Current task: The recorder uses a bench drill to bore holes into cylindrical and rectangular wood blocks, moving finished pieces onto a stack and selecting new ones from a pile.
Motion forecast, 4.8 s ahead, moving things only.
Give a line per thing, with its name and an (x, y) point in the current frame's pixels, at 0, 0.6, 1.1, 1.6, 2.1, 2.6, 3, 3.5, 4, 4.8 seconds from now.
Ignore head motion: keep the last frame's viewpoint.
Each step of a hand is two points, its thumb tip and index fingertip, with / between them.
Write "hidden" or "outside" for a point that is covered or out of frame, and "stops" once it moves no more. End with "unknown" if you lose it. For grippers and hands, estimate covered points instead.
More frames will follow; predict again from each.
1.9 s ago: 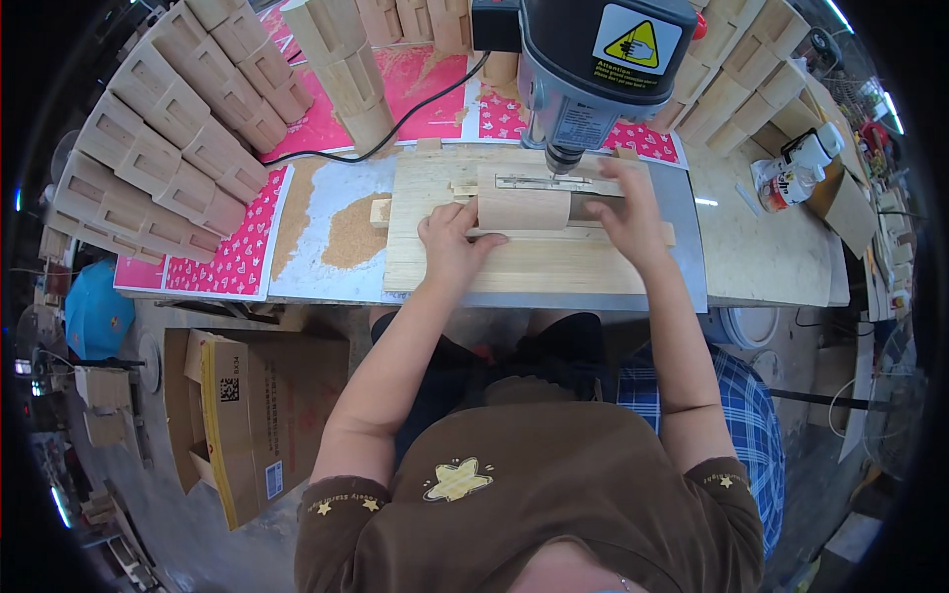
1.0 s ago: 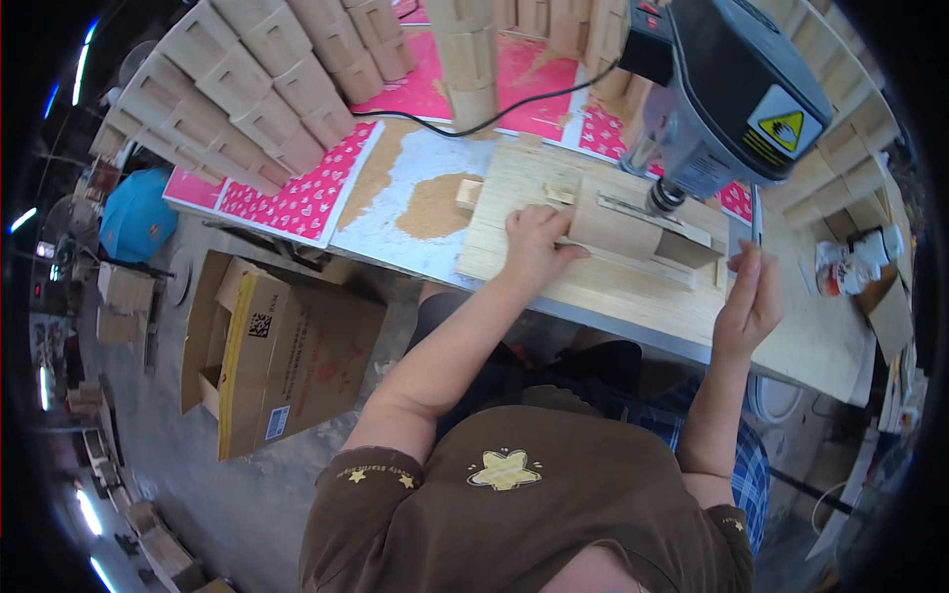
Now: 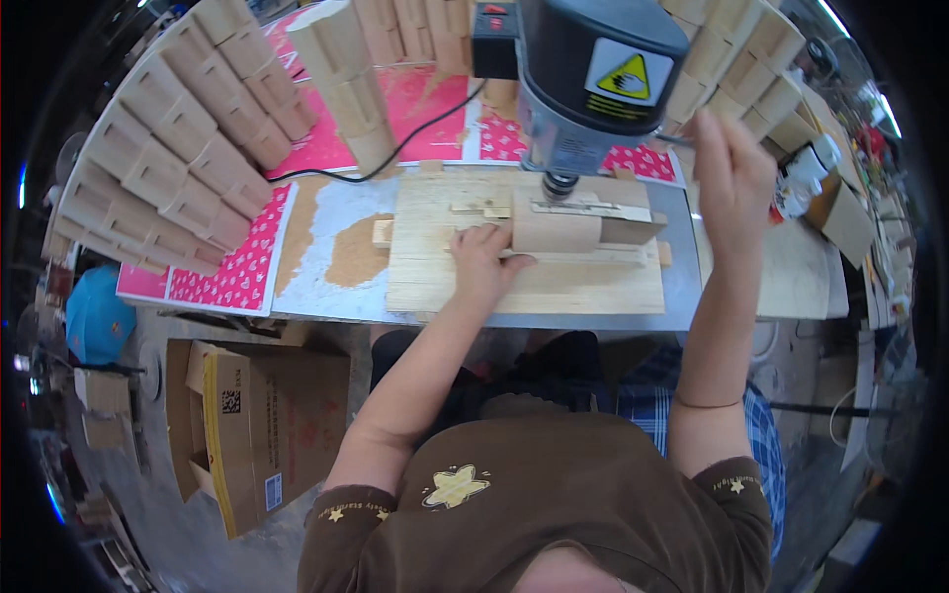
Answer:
cylindrical wood block: (556, 222) (565, 224) (564, 224) (446, 253) (284, 259) (234, 247) (230, 252) (220, 253) stops
cylindrical wood block: (329, 42) (329, 42) (329, 42) (329, 42) (329, 42) (329, 42) (329, 42) (329, 42) (329, 42) (349, 47)
wooden drilling jig with guide arm: (623, 230) (629, 235) (630, 234) (609, 272) (585, 306) (596, 284) (599, 283) (597, 284) (592, 287) (609, 323)
drill feed lever with red knob: (719, 148) (669, 238) (700, 56) stops
left hand: (532, 263)/(519, 228) (537, 267)/(524, 226) (537, 262)/(527, 229) (420, 284)/(408, 253) (289, 267)/(264, 247) (248, 253)/(224, 239) (240, 255)/(213, 245) (234, 258)/(208, 247) (252, 154)/(210, 155) (337, 49)/(309, 35)
right hand: (698, 118)/(692, 130) (654, 218)/(649, 216) (675, 112)/(671, 96) (639, 279)/(642, 256) (624, 298)/(626, 276) (626, 289)/(633, 271) (624, 286)/(631, 269) (625, 289)/(633, 273) (623, 292)/(627, 276) (645, 329)/(649, 307)

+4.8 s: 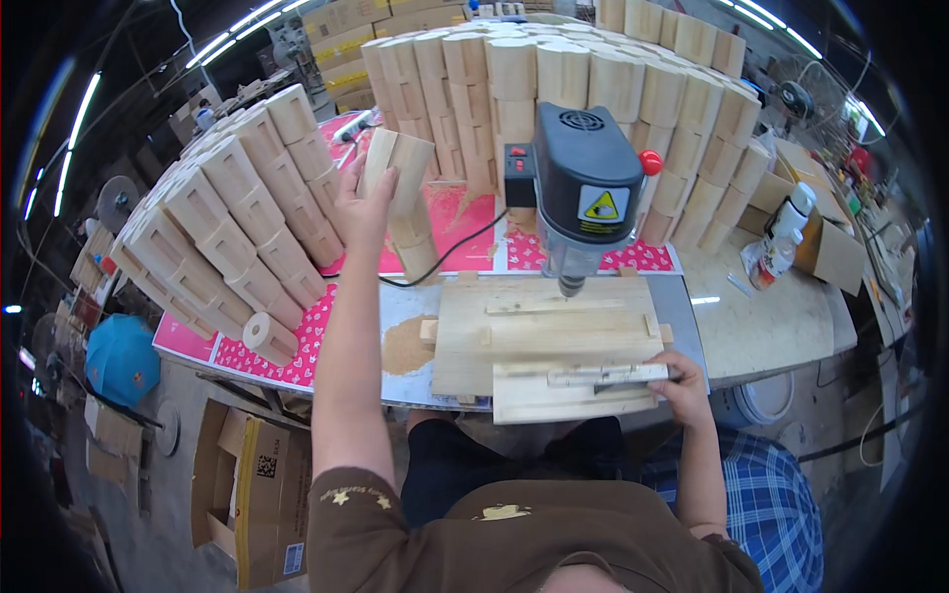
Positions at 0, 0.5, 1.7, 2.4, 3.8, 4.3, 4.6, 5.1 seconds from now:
cylindrical wood block: (396, 169) (488, 364) (555, 331) (546, 319) (560, 319) stops
wooden drilling jig with guide arm: (615, 388) (601, 362) (611, 336) (603, 319) (619, 318) (615, 316) (606, 317) (622, 314)
drill feed lever with red knob: (649, 163) (649, 163) (649, 163) (649, 163) (650, 161) (652, 298) (633, 304) (648, 153)
left hand: (388, 170)/(363, 154) (482, 352)/(476, 334) (529, 344)/(516, 333) (523, 354)/(511, 320) (540, 353)/(527, 326) (544, 350)/(534, 325) stops
right hand: (646, 389)/(647, 370) (624, 355)/(623, 339) (622, 334)/(628, 315) (648, 236)/(653, 213) (637, 134)/(639, 149) (636, 289)/(635, 297) (618, 299)/(618, 294) (643, 159)/(635, 155)

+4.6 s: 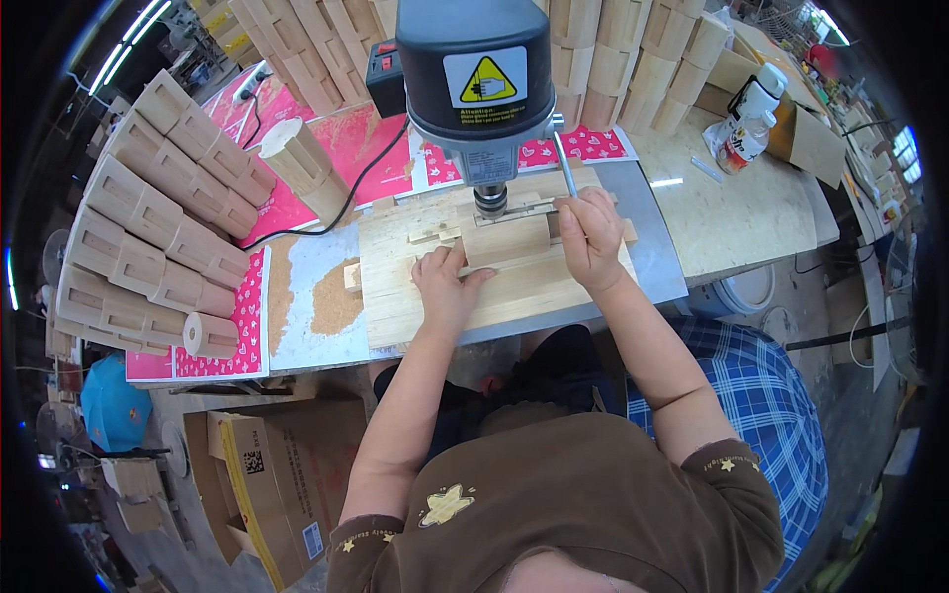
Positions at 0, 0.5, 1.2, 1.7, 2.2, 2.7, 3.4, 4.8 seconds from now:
cylindrical wood block: (506, 236) (506, 231) (388, 315) (495, 279) (479, 236) (477, 238) (477, 238) (509, 230)
wooden drilling jig with guide arm: (555, 224) (574, 218) (548, 273) (559, 270) (538, 225) (545, 224) (544, 225) (576, 218)
drill feed lever with red knob: (580, 212) (571, 22) (580, 22) (580, 22) (580, 22) (576, 14) (588, 209) (584, 20)
left hand: (489, 273)/(473, 249) (491, 267)/(476, 248) (359, 312)/(356, 333) (480, 303)/(466, 295) (465, 281)/(437, 245) (465, 281)/(436, 245) (463, 281)/(437, 240) (490, 271)/(466, 237)
right hand: (561, 206)/(559, 201) (565, 31)/(555, 29) (562, 269)/(572, 244) (565, 274)/(571, 248) (542, 227)/(538, 194) (551, 1)/(556, 15) (564, 206)/(563, 204) (560, 3)/(564, 20)

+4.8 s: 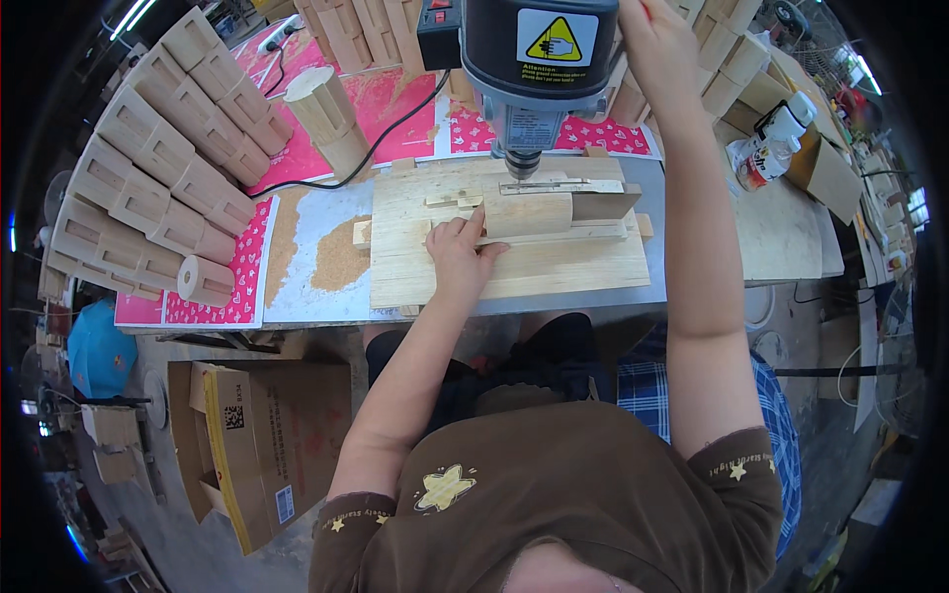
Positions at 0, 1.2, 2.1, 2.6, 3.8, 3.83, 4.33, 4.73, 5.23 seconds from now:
cylindrical wood block: (528, 208) (427, 272) (499, 208) (493, 211) (523, 208) (524, 208) (527, 206) (529, 209) (376, 247)
wooden drilling jig with guide arm: (596, 206) (550, 250) (564, 207) (562, 208) (590, 206) (590, 205) (594, 206) (597, 209) (578, 252)
drill feed lever with red knob: (638, 15) (638, 13) (638, 13) (661, 55) (645, 147) (640, 165) (654, 150) (630, 14) (630, 14)
left hand: (503, 247)/(483, 208) (397, 250)/(403, 271) (480, 254)/(458, 211) (475, 251)/(458, 214) (504, 251)/(480, 209) (505, 250)/(481, 208) (507, 249)/(483, 208) (512, 248)/(488, 212) (367, 285)/(342, 253)
right hand: outside/(618, 11) (570, 245)/(572, 220) (576, 189)/(580, 153) (626, 39)/(634, 42) (631, 113)/(630, 124) (624, 136)/(622, 142) (628, 129)/(624, 133) (613, 70)/(610, 61) (598, 248)/(603, 223)

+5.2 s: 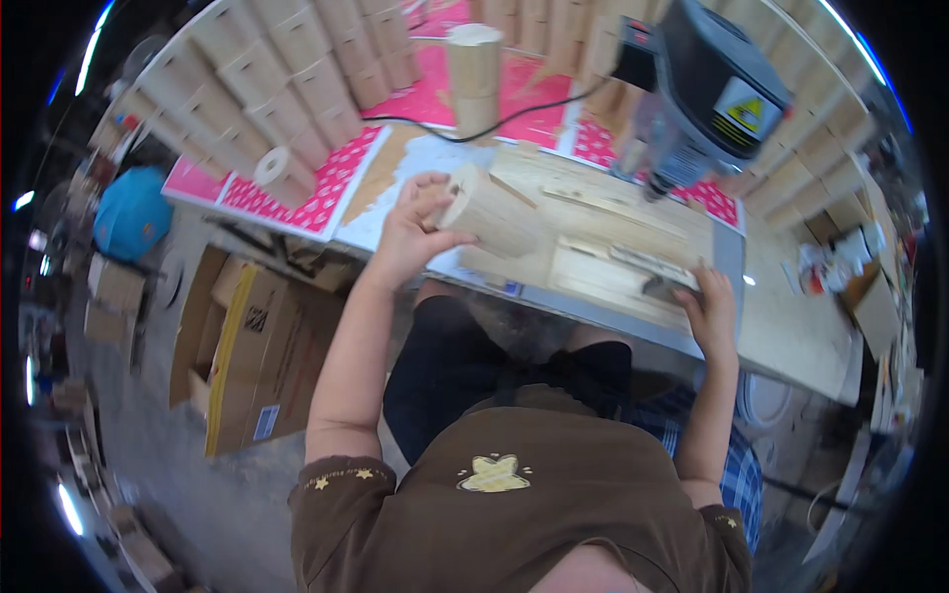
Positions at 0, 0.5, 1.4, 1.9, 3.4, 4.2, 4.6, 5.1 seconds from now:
cylindrical wood block: (494, 212) (240, 144) (258, 152) stops
cylindrical wood block: (473, 61) (473, 61) (473, 61) (475, 66) (599, 278) (605, 223) stops
wooden drilling jig with guide arm: (660, 291) (640, 306) (638, 305) hidden (651, 295) (659, 248) stops
drill feed lever with red knob: (786, 113) (786, 113) (786, 113) (786, 113) (786, 113) (786, 113) (789, 114) (714, 246)
left hand: (472, 243)/(459, 204) (243, 144)/(219, 131) (472, 102)/(439, 71) (478, 89)/(441, 66) (571, 212)/(568, 212) (569, 258)/(567, 214) stops
right hand: (678, 293)/(690, 274) (662, 309)/(674, 285) (659, 310)/(671, 289) unknown

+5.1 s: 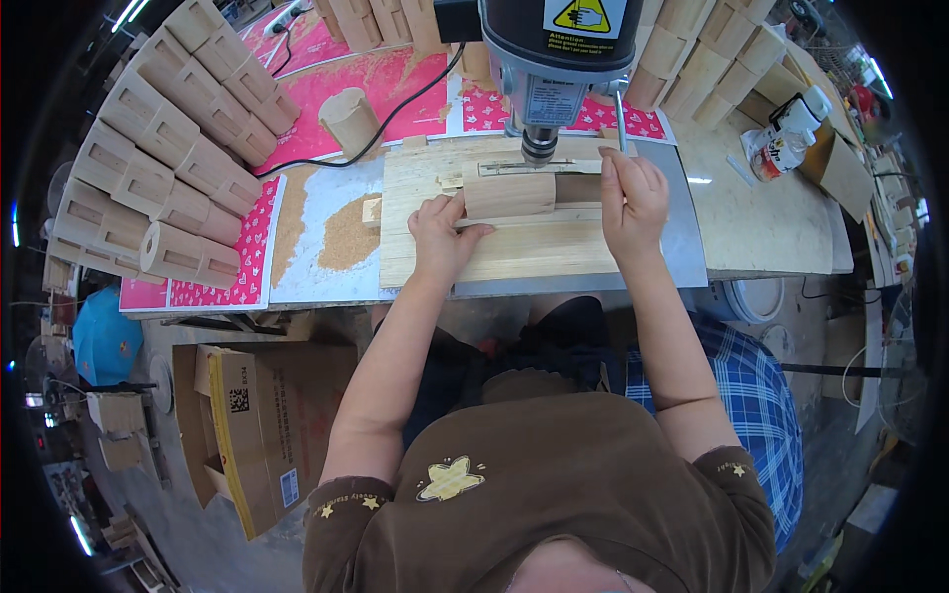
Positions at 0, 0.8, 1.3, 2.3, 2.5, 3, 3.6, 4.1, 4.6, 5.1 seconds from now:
cylindrical wood block: (509, 188) (540, 186) (544, 186) (458, 240) (413, 256) (496, 263) (510, 187) (521, 188) (512, 190) (512, 189)
wooden drilling jig with guide arm: (578, 188) (609, 187) (600, 187) (589, 226) (590, 226) (569, 254) (575, 187) (592, 190) (582, 188) (584, 187)
drill feed lever with red knob: (627, 170) (689, 68) (632, 175) outside outside outside outside outside (656, 166) (686, 88)
left hand: (488, 230)/(474, 200) (516, 230)/(499, 191) (518, 228)/(502, 189) (439, 267)/(424, 249) (384, 244)/(384, 260) (454, 234)/(456, 258) (495, 230)/(468, 187) (497, 232)/(480, 191) stops
right hand: (607, 162)/(604, 156) (657, 44)/(656, 54) (619, 164)/(614, 159) (613, 220)/(620, 196) (616, 226)/(622, 202) (592, 250)/(598, 222) (583, 189)/(591, 157) outside (636, 155)/(636, 149) (660, 73)/(659, 70)

